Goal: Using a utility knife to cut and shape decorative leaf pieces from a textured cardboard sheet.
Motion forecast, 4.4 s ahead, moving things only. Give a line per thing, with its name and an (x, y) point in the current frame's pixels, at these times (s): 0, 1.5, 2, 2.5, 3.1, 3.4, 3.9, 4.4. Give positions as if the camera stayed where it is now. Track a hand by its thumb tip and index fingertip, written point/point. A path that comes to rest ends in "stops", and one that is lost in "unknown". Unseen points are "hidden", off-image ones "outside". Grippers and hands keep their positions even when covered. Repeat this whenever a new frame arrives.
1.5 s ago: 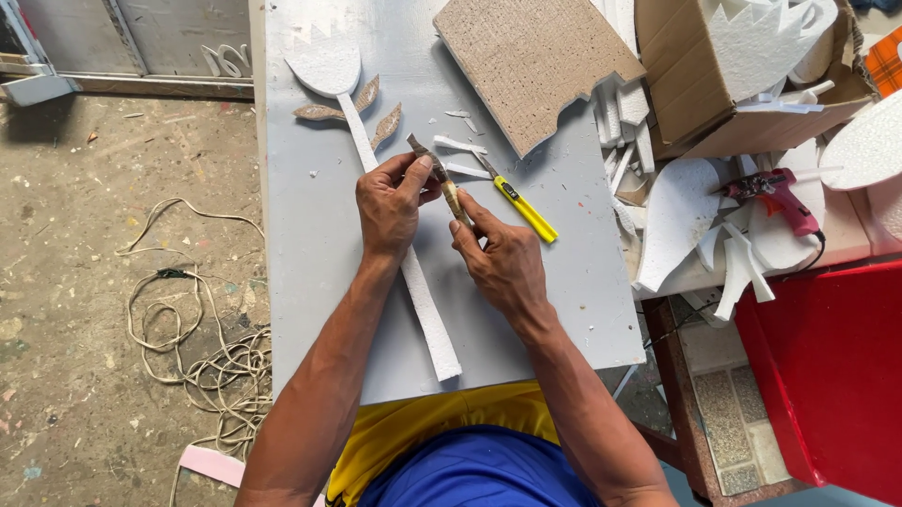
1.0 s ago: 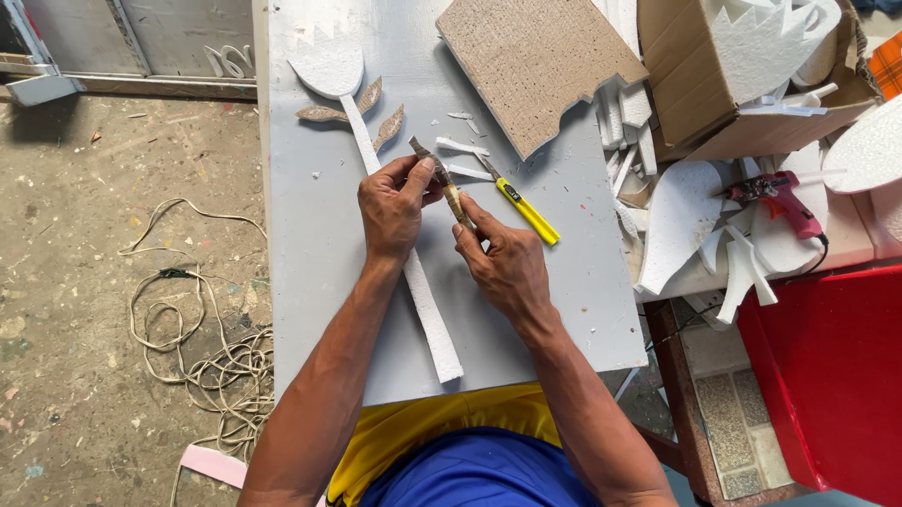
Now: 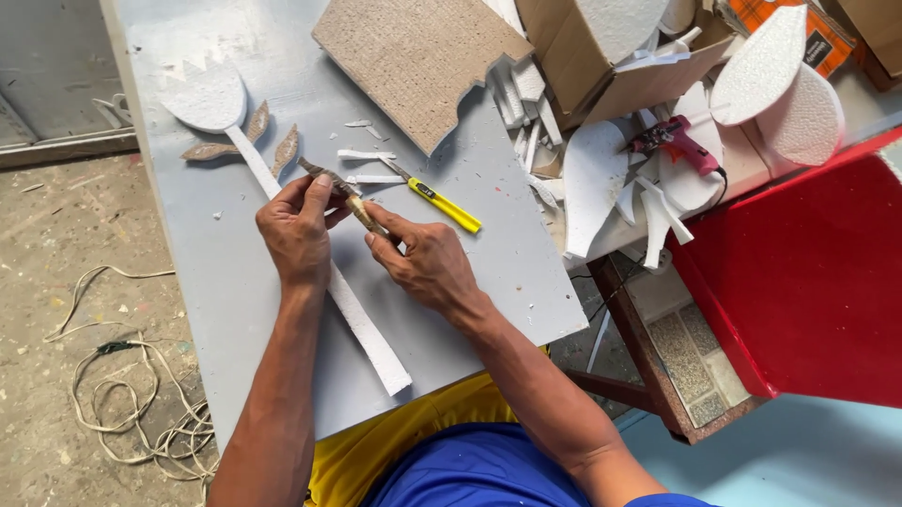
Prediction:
worn tan-handled utility knife: (369, 221) (369, 233) (366, 231) (369, 231) (388, 216) (369, 222) stops
left hand: (329, 176)/(336, 173) (319, 176)/(328, 173) (320, 176)/(330, 174) (321, 175)/(331, 174) (318, 175)/(325, 170) (314, 175)/(313, 167) (313, 176)/(318, 175) (315, 175)/(320, 176)
right hand: (372, 235)/(360, 198) (367, 240)/(354, 208) (369, 240)/(353, 210) (375, 240)/(360, 214) (389, 227)/(382, 192) (370, 235)/(364, 202) stops

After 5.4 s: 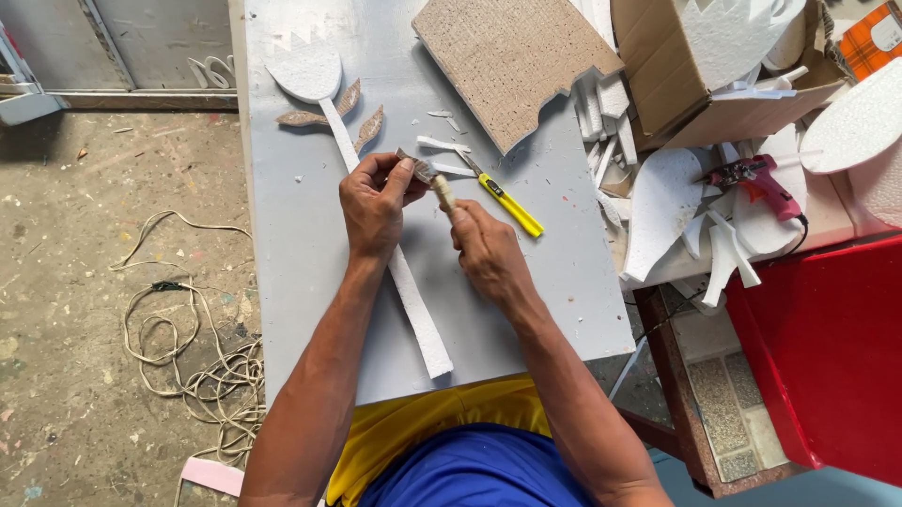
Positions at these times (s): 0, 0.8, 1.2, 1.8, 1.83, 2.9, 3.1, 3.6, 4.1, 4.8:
worn tan-handled utility knife: (451, 210) (458, 208) (447, 209) (446, 210) (446, 211) (444, 212) (443, 213) (442, 212) (462, 200) (470, 192)
right hand: (458, 207)/(442, 217) (445, 214)/(456, 196) (444, 215)/(443, 207) (441, 216)/(444, 202) (441, 216)/(443, 202) (440, 216)/(443, 191) (439, 220)/(442, 194) (438, 221)/(443, 196) (458, 201)/(461, 182) (471, 201)/(467, 188)

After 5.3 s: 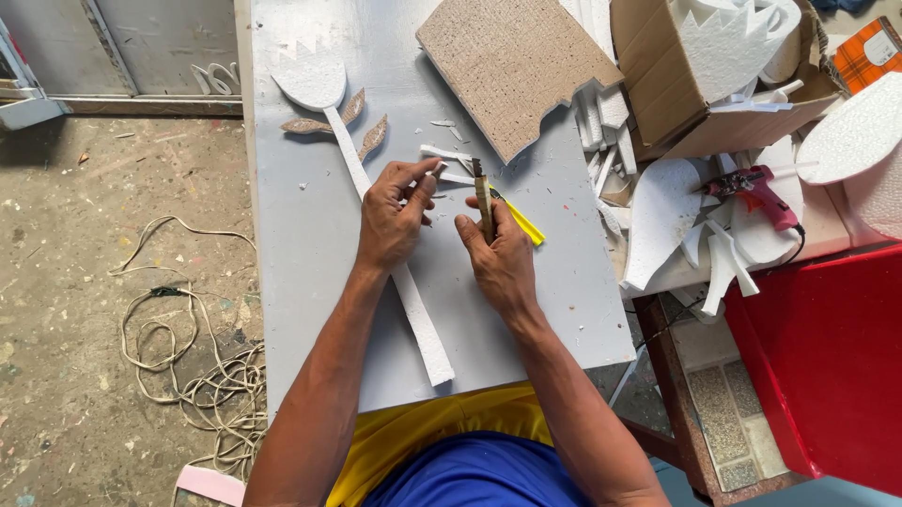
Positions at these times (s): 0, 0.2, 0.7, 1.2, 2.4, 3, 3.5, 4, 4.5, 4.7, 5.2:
small brown leaf cutout with white backing: (431, 173) (448, 195) (469, 189) (444, 193) (719, 80) (709, 85) stops
worn tan-handled utility knife: (485, 207) (503, 206) (537, 213) (500, 215) (768, 73) (557, 123) (575, 133) (545, 166) stops
yellow utility knife: (516, 215) (516, 215) (516, 215) (516, 215) (516, 215) (516, 215) (516, 215) (516, 215) (516, 215) (492, 216) (553, 261)
textured brown cardboard sheet: (514, 66) (514, 66) (514, 66) (514, 66) (514, 66) (509, 62) (474, 70) (490, 58) (455, 75) (463, 71) (472, 94)
left hand: (432, 175)/(438, 158) (451, 193)/(451, 186) (428, 172)/(434, 164) (436, 180)/(437, 166) (450, 190)/(456, 181) (432, 177)/(432, 170) (422, 171)/(424, 165) (414, 173)/(413, 167) (373, 151)/(379, 157) (378, 151)/(382, 150) (351, 151)/(358, 152)
right hand: (461, 216)/(469, 203) (468, 211)/(478, 199) (491, 200)/(491, 199) (456, 218)/(461, 212) (727, 89)/(740, 85) (505, 126)/(508, 141) (563, 148)/(579, 140) (563, 71)/(573, 76) (557, 157)/(537, 173) (508, 225)/(523, 202) (584, 275)/(587, 279)

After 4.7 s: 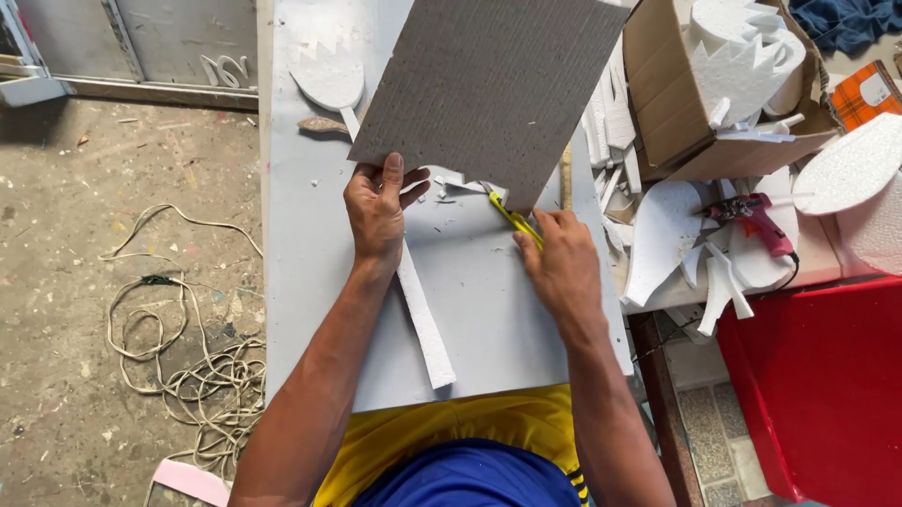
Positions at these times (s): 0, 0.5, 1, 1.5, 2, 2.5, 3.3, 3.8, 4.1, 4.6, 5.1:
yellow utility knife: (519, 223) (583, 272) (492, 171) (450, 146) (444, 151) (433, 148) (437, 151) (446, 165) (437, 159) (442, 166) (442, 176)
textured brown cardboard sheet: (490, 82) (496, 105) (515, 183) (514, 228) (524, 227) (522, 226) (523, 227) (519, 228) stops
left hand: (399, 153)/(401, 153) (371, 152)/(377, 153) (405, 156)/(412, 153) (415, 156)/(425, 156) (425, 158)/(429, 157) (419, 158)/(425, 159) stops
right hand: (518, 234)/(533, 212) (591, 288)/(592, 291) (492, 199)/(492, 179) (461, 163)/(455, 153) (454, 162)/(444, 151) (447, 160)/(437, 142) (466, 157)/(442, 143) (460, 180)/(453, 174) (449, 175)/(443, 170) (455, 180)/(445, 178) (452, 195)/(447, 196)

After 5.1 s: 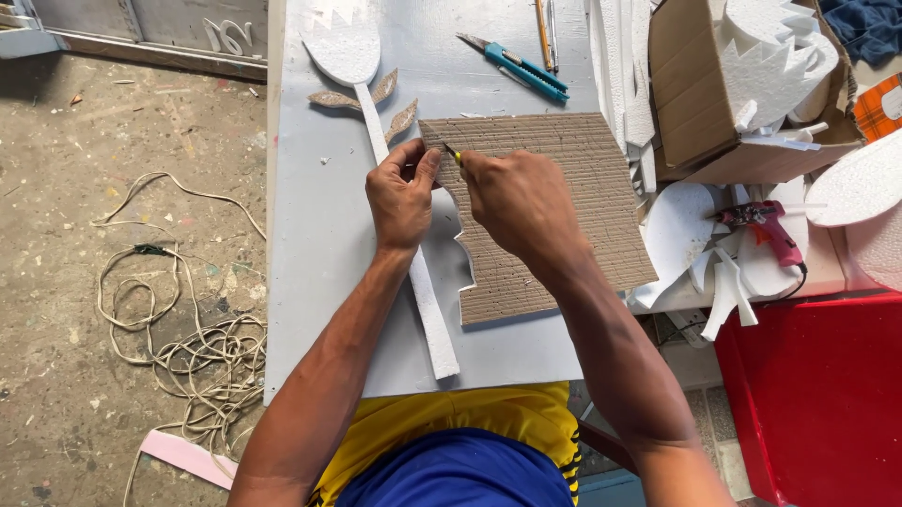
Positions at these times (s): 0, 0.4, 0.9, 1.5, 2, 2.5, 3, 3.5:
textured brown cardboard sheet: (538, 215) (536, 214) (546, 211) (545, 203) (541, 183) stops
right hand: (471, 181)/(465, 182) (476, 189)/(476, 197) (492, 174)/(483, 180) (477, 185)/(474, 193) (490, 178)/(485, 194) (464, 164)/(471, 186) (470, 177)/(471, 197) (471, 164)/(491, 194)

